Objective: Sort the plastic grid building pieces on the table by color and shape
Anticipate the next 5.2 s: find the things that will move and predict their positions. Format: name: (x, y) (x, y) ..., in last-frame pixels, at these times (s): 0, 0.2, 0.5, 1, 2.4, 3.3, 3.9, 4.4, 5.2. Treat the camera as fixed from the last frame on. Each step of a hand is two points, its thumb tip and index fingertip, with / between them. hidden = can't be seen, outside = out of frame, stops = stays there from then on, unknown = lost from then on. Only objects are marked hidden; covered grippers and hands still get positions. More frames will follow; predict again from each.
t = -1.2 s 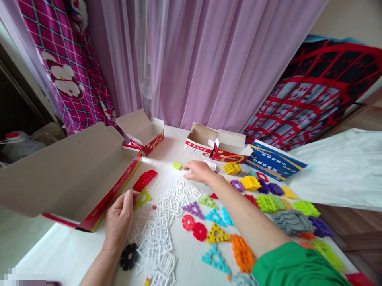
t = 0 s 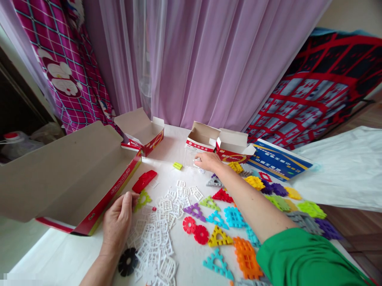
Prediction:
white square grid piece: hidden (190, 177) (190, 177) (190, 177) (190, 177) (190, 176) (198, 161) stops
right hand: (195, 163)/(194, 160) (192, 170)/(191, 166) (198, 166)/(197, 163) (199, 160)/(191, 161) (197, 164)/(195, 160) (190, 181)/(191, 177) (200, 164)/(198, 161) (201, 160)/(198, 159) (184, 184)/(181, 182)

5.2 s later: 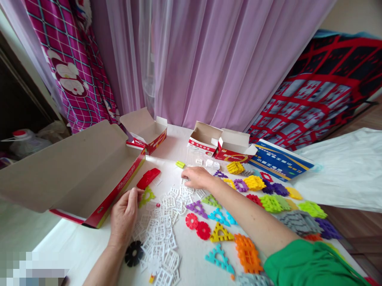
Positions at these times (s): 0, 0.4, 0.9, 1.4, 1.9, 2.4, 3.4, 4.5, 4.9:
white square grid piece: (184, 181) (189, 177) (195, 172) (200, 160) (198, 160) (200, 161) (200, 161) hidden hidden
right hand: (187, 182)/(184, 180) (184, 178)/(191, 177) (194, 175)/(194, 170) (199, 163)/(199, 158) (199, 163)/(195, 161) (209, 158)/(205, 157) (203, 184)/(202, 185) (202, 168)/(198, 168) (197, 175)/(195, 169)

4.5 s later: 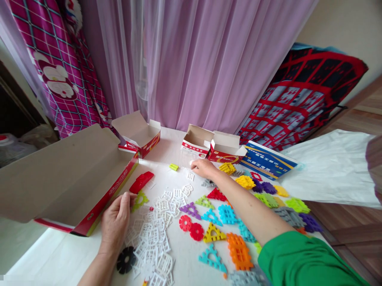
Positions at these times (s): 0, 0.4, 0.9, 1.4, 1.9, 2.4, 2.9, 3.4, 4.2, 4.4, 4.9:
white square grid piece: (191, 176) (190, 174) (193, 162) (193, 162) (193, 162) hidden hidden hidden hidden hidden hidden
white square grid piece: (189, 188) (189, 188) (189, 188) (189, 188) (189, 186) (188, 175) (194, 161) stops
white square grid piece: hidden hidden hidden hidden hidden (184, 191) (184, 191) (184, 191) (187, 184) (189, 184) (189, 176)
right hand: (195, 169)/(191, 170) (190, 177)/(188, 171) (194, 163)/(193, 159) (195, 164)/(194, 163) (192, 188)/(187, 184) (189, 180)/(188, 176) (195, 162)/(196, 159) (195, 163)/(195, 160) (192, 185)/(186, 182) (194, 176)/(190, 172) (193, 179)/(186, 175)

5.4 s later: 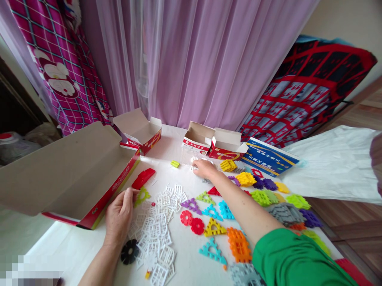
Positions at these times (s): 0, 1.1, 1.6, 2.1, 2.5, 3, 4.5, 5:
white square grid piece: (178, 189) (178, 189) (185, 168) stops
white square grid piece: hidden hidden hidden (186, 191) (184, 190) (186, 186) hidden (185, 182)
right hand: (195, 171)/(193, 167) (187, 186)/(186, 177) (185, 171)/(188, 168) (183, 196)/(180, 189) (185, 190)/(185, 190) (188, 192)/(187, 184) (180, 179)/(189, 179) (189, 181)/(181, 180)

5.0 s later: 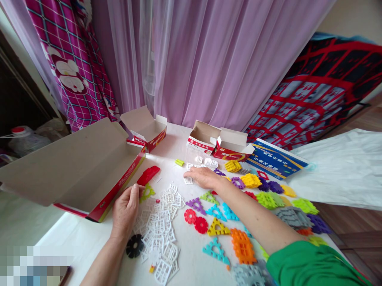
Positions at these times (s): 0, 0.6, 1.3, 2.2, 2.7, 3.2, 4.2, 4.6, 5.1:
white square grid piece: (189, 180) (190, 179) (199, 166) (199, 167) (197, 168) (197, 168) hidden hidden hidden
left hand: (140, 185)/(144, 190) (140, 185)/(144, 189) (140, 185)/(144, 190) (139, 185)/(143, 190) (139, 185)/(143, 189) (139, 185)/(143, 189) (165, 206)/(155, 189) (161, 195)/(156, 182) (163, 181)/(158, 176)
right hand: (194, 180)/(185, 179) (192, 183)/(190, 177) (199, 169)/(200, 166) (199, 171)/(200, 166) (216, 184)/(208, 174) (211, 180)/(208, 175) outside (207, 283)/(194, 283) (193, 280)/(187, 283)

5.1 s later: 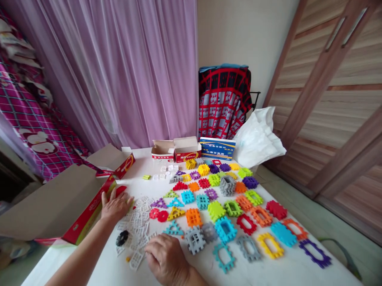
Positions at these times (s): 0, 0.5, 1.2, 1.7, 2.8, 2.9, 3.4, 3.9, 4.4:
white square grid piece: hidden hidden hidden hidden (172, 190) (170, 181) (162, 177) (163, 178) (156, 178)
left hand: (131, 198)/(130, 196) (128, 203)/(128, 199) (129, 202)/(126, 203) (133, 193)/(136, 191) (113, 205)/(117, 200) (112, 204)/(116, 200) (116, 200)/(117, 199) stops
right hand: (148, 254)/(144, 258) (151, 253)/(143, 258) (153, 252)/(146, 256) (154, 253)/(147, 258) (170, 192)/(167, 191) (171, 183)/(169, 183) (162, 181)/(160, 177) (165, 180)/(160, 178) (156, 182)/(156, 181)

